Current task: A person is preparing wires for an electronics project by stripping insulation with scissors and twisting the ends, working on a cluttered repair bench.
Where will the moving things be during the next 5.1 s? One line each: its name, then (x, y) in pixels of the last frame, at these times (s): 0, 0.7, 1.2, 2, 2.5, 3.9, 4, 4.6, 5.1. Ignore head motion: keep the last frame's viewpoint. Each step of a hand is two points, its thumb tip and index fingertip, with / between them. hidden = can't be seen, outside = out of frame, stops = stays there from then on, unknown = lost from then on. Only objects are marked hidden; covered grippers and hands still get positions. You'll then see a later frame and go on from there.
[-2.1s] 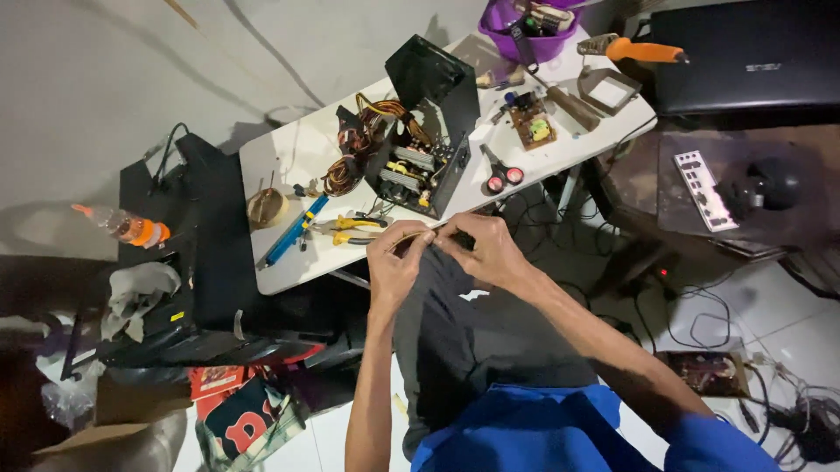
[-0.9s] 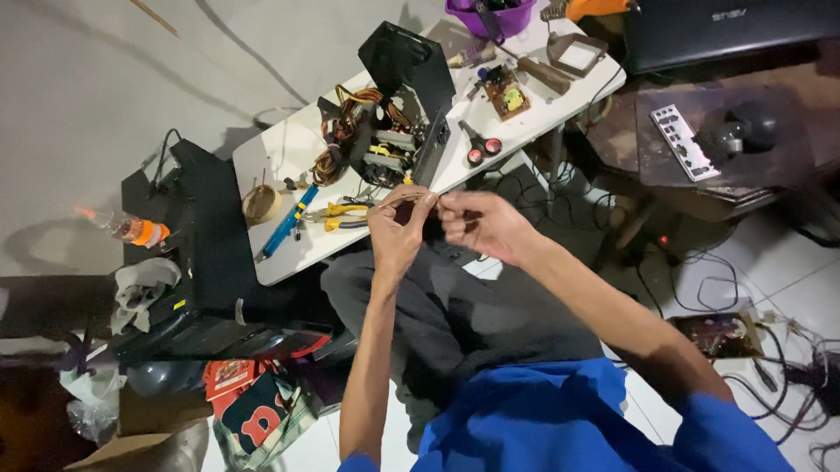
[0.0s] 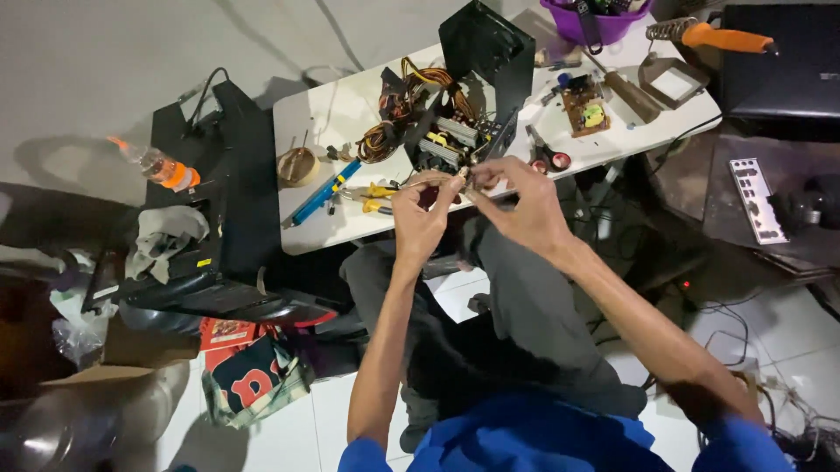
thin short wire: (444, 180) (353, 138) (336, 122) (362, 90) (372, 98) (344, 90) (331, 91) (332, 99) (340, 102)
yellow-handled pliers: (374, 198) (383, 193) (375, 188) (412, 131) (415, 137) (418, 158) (414, 159) (388, 191) (371, 211)
left hand: (458, 180)/(460, 191) (366, 135)/(374, 142) (352, 115)/(359, 123) (382, 88)/(386, 97) (385, 96)/(394, 104) (363, 86)/(372, 96) (344, 85)/(355, 96) (347, 94)/(352, 109) (354, 94)/(359, 107)
right hand: (472, 194)/(475, 173) (397, 210)/(397, 192) (379, 194)/(383, 184) (400, 140)/(415, 177) (410, 144)/(428, 187) (422, 136)/(414, 168) (412, 148)/(399, 175) (371, 206)/(385, 197) (368, 217)/(378, 210)

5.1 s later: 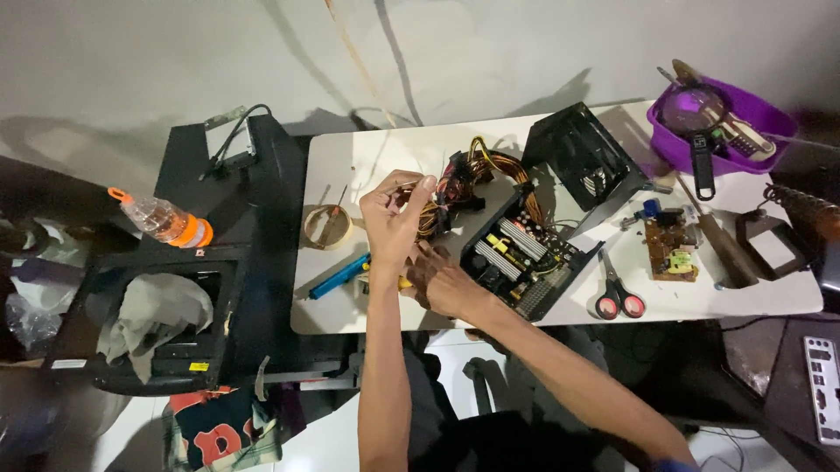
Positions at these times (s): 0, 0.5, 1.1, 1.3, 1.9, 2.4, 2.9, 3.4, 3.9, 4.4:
thin short wire: (412, 184) (433, 188) (448, 184) (444, 182) (457, 185) (457, 185) (458, 192) (464, 189) (468, 200) (471, 192)
yellow-handled pliers: (403, 281) (423, 267) stops
left hand: (431, 179)/(433, 193) (440, 187)/(443, 201) (459, 190)/(462, 199) (462, 190)/(465, 199) (473, 188)/(478, 196) (468, 187)/(470, 200) (474, 189)/(477, 197) (475, 190)/(476, 205) (480, 196)/(482, 204) (484, 187)/(479, 206)
right hand: (400, 289)/(409, 278) (464, 196)/(462, 185) (474, 198)/(475, 194) (478, 198)/(480, 196) (484, 200)/(481, 204) (483, 201)/(486, 184) (483, 207)/(481, 208) (483, 202)/(486, 193) (489, 214)/(490, 215) (491, 206)/(489, 203)

